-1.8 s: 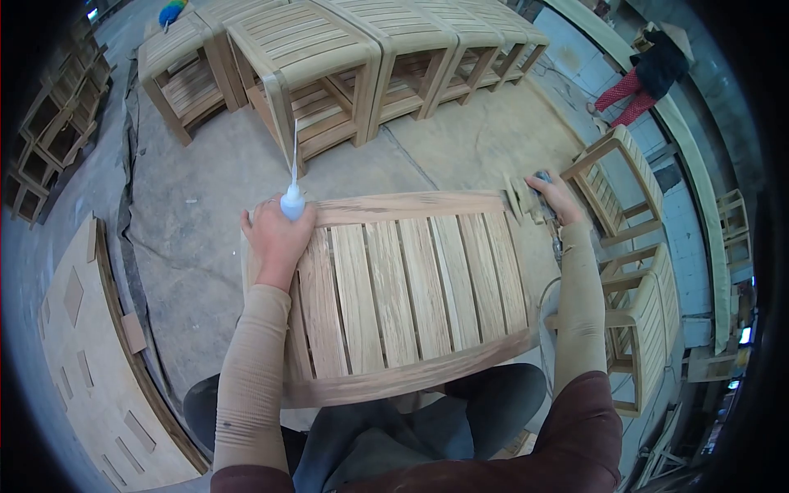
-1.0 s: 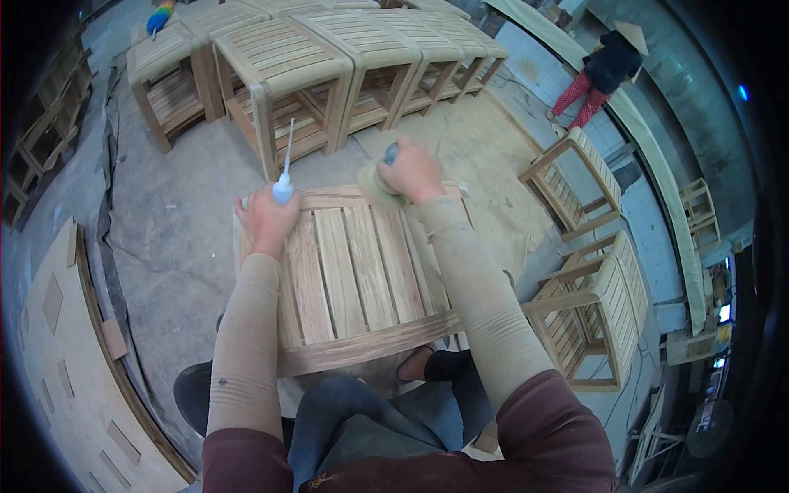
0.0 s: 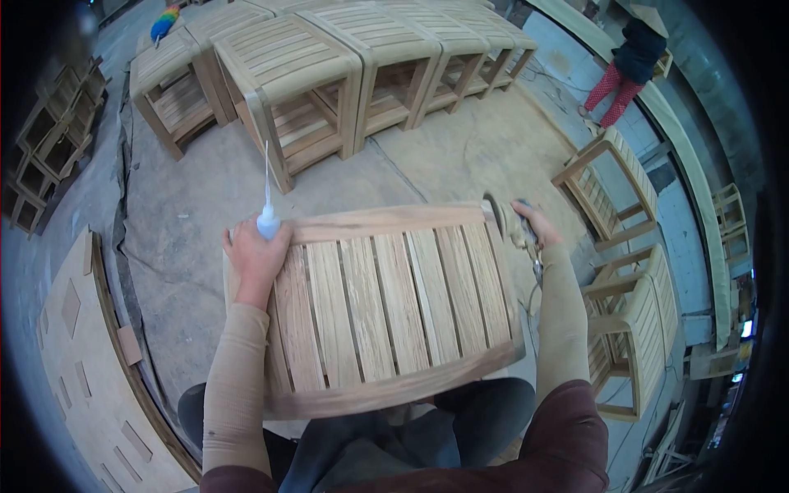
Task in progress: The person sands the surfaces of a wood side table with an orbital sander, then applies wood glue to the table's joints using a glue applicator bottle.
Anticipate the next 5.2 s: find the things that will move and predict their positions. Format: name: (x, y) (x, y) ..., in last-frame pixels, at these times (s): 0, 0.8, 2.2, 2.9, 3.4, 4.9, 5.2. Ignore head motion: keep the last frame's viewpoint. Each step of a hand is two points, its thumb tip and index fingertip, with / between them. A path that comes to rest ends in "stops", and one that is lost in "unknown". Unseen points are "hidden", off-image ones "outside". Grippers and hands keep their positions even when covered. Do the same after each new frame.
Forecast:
orbital sander: (513, 222) (392, 189) (480, 175) (492, 182) (510, 200) (409, 213) (481, 199)
left hand: (287, 226)/(267, 222) (281, 227)/(267, 225) (282, 229)/(269, 219) (282, 229)/(271, 225) (285, 227)/(270, 226) (282, 224)/(267, 227) (297, 229)/(283, 217)
right hand: (514, 205)/(509, 206) (391, 177)/(407, 155) (472, 162)/(491, 147) (482, 171)/(502, 156) (507, 182)/(519, 180) (408, 200)/(427, 178) (488, 190)/(505, 174)

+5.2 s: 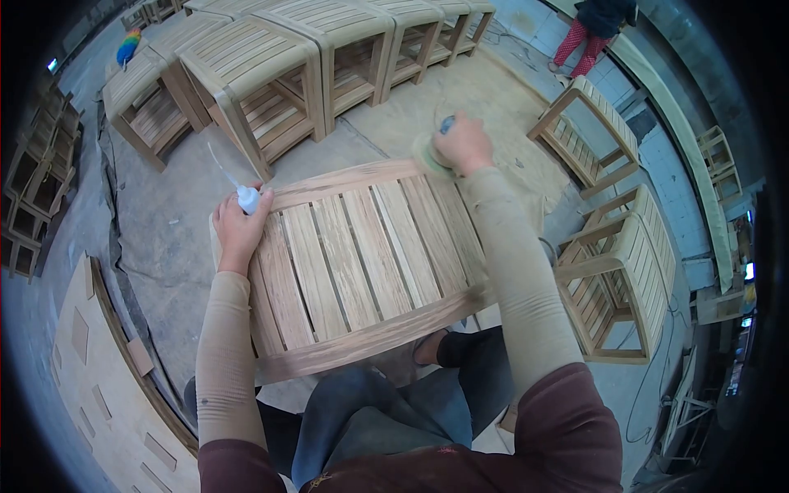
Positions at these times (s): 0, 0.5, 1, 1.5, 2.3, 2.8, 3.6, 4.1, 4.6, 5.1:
orbital sander: (436, 144) (475, 159) (482, 177) (465, 170) (461, 179) (483, 180) (457, 214) (505, 216) (495, 225) (502, 223)
left hand: (269, 195)/(257, 189) (273, 190)/(258, 187) (270, 189)/(256, 188) (270, 194)/(254, 194) (275, 195)/(254, 197) (283, 207)/(260, 196) stops
right hand: (440, 135)/(456, 119) (471, 139)/(471, 143) (482, 163)/(492, 152) (463, 158)/(481, 142) (457, 171)/(475, 152) (481, 171)/(495, 157) (457, 210)/(474, 182) (502, 200)/(500, 201) (494, 215)/(509, 193) (501, 213)/(512, 195)

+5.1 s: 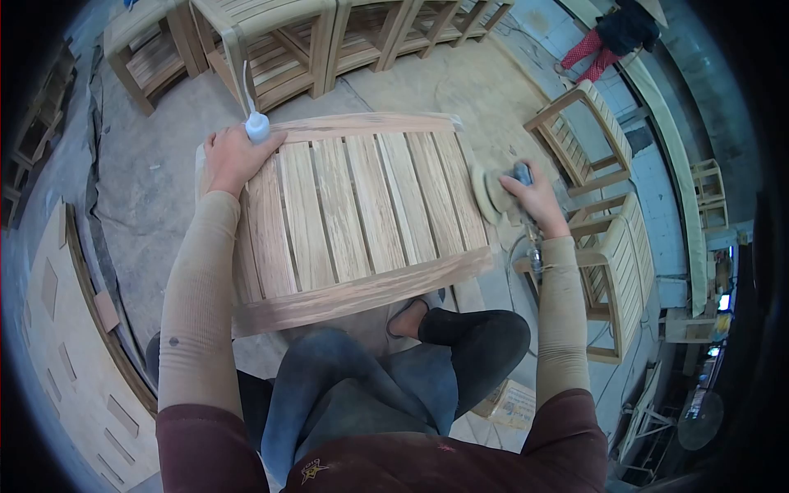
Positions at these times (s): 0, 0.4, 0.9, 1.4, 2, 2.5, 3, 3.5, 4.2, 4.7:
orbital sander: (504, 190) (511, 211) (485, 202) (511, 233) (486, 210) (508, 254) (498, 228) (521, 247) (439, 285) (429, 295)
right hand: (506, 179)/(517, 165) (514, 191)/(507, 190) (486, 200)/(504, 174) (511, 214)/(504, 212) (485, 210)/(503, 181) (510, 235)/(500, 233) (499, 229)/(519, 199) (526, 232)/(522, 225) (438, 290)/(456, 255) (426, 302)/(438, 272)

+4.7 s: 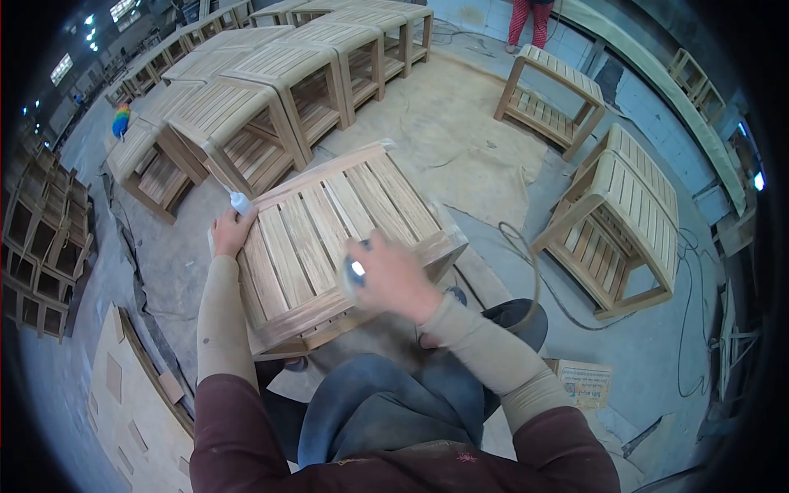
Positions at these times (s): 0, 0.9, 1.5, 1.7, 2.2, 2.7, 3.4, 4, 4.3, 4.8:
orbital sander: (357, 272) (472, 199) (497, 184) (502, 187) (499, 191) (494, 192) (473, 180) (375, 151) (364, 135) (414, 218)
white glue bottle with long nozzle: (240, 203) (242, 202) (242, 202) (242, 202) (242, 202) (242, 202) (242, 202) (240, 201) (242, 201) (204, 227)
left hand: (256, 211)/(242, 212) (394, 153)/(378, 136) (382, 139)/(377, 146) (384, 140)/(379, 146) (397, 147)/(384, 148) (376, 138)/(369, 150) (340, 200)/(338, 194) (260, 198)/(233, 188) (256, 201)/(238, 196) (212, 223)/(217, 223)
right hand: (358, 279)/(356, 252) (469, 195)/(473, 183) (496, 186)/(509, 165) (501, 188)/(515, 167) (499, 193)/(511, 172) (495, 194)/(505, 173) (477, 183)/(485, 154) (374, 147)/(380, 127) (361, 128)/(372, 110) (410, 212)/(424, 184)

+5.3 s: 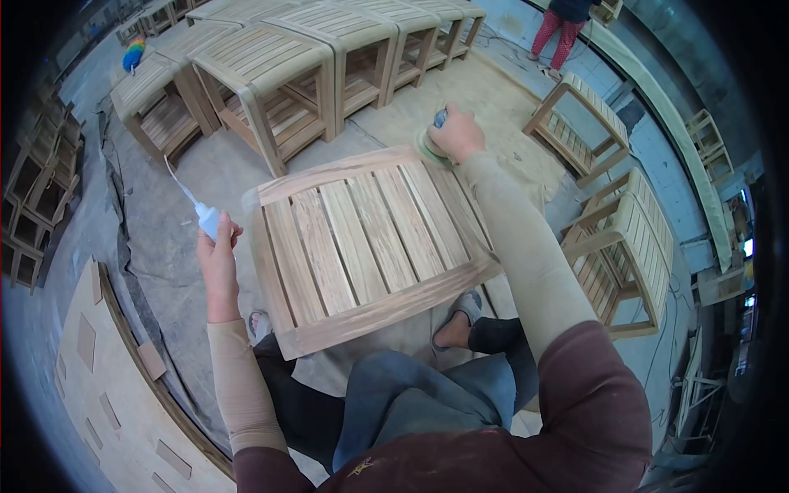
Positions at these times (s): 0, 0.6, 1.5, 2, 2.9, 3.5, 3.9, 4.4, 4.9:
orbital sander: (435, 136) (475, 181) (395, 139) (410, 190) (376, 140) (408, 271) (365, 155) (392, 256) (351, 161)
white glue bottle with long nozzle: (210, 221) (206, 221) (195, 228) (202, 223) (203, 231) (203, 241) (203, 239) (200, 248) (189, 250)
left hand: (224, 214)/(228, 219) (222, 211)/(224, 218) (210, 220)/(209, 223) (215, 215)/(218, 221) (221, 225)/(213, 227) (223, 233)/(211, 232) (221, 229)/(211, 230) (215, 239)/(204, 238) (202, 239)/(186, 234)
right hand: (434, 128)/(448, 112) (474, 181)/(483, 155) (391, 135)/(401, 112) (408, 193)/(415, 159) (372, 138)/(380, 113) (410, 275)/(412, 236) (359, 153)/(365, 125) (393, 262)/(397, 221) (346, 160)/(355, 132)

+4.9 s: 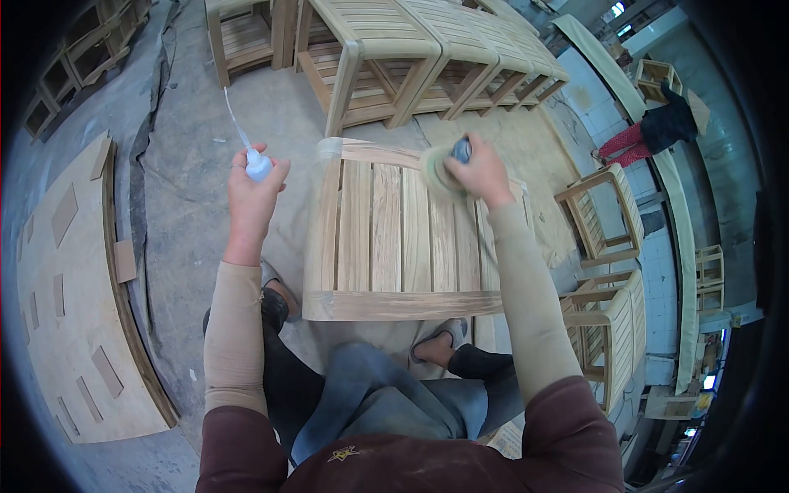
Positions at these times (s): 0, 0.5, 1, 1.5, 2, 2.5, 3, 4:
orbital sander: (451, 161) (465, 249) (429, 190) (427, 205) (409, 241) (391, 164) (362, 257) (332, 304)
white glue bottle with long nozzle: (258, 165) (253, 171) (246, 171) (247, 170) (242, 172) (237, 170) (238, 172) (219, 184)
left hand: (286, 161)/(265, 147) (279, 167)/(256, 151) (271, 167)/(251, 152) (272, 167)/(253, 151) (267, 167)/(249, 154) (261, 165)/(243, 152) (261, 164)/(243, 152) (241, 183)/(226, 173)
right hand: (450, 159)/(465, 139) (464, 253)/(481, 220) (427, 191)/(441, 163) (425, 209)/(441, 178) (408, 247)/(422, 210) (391, 162)/(407, 137) (364, 268)/(370, 231) (328, 315)/(332, 278)

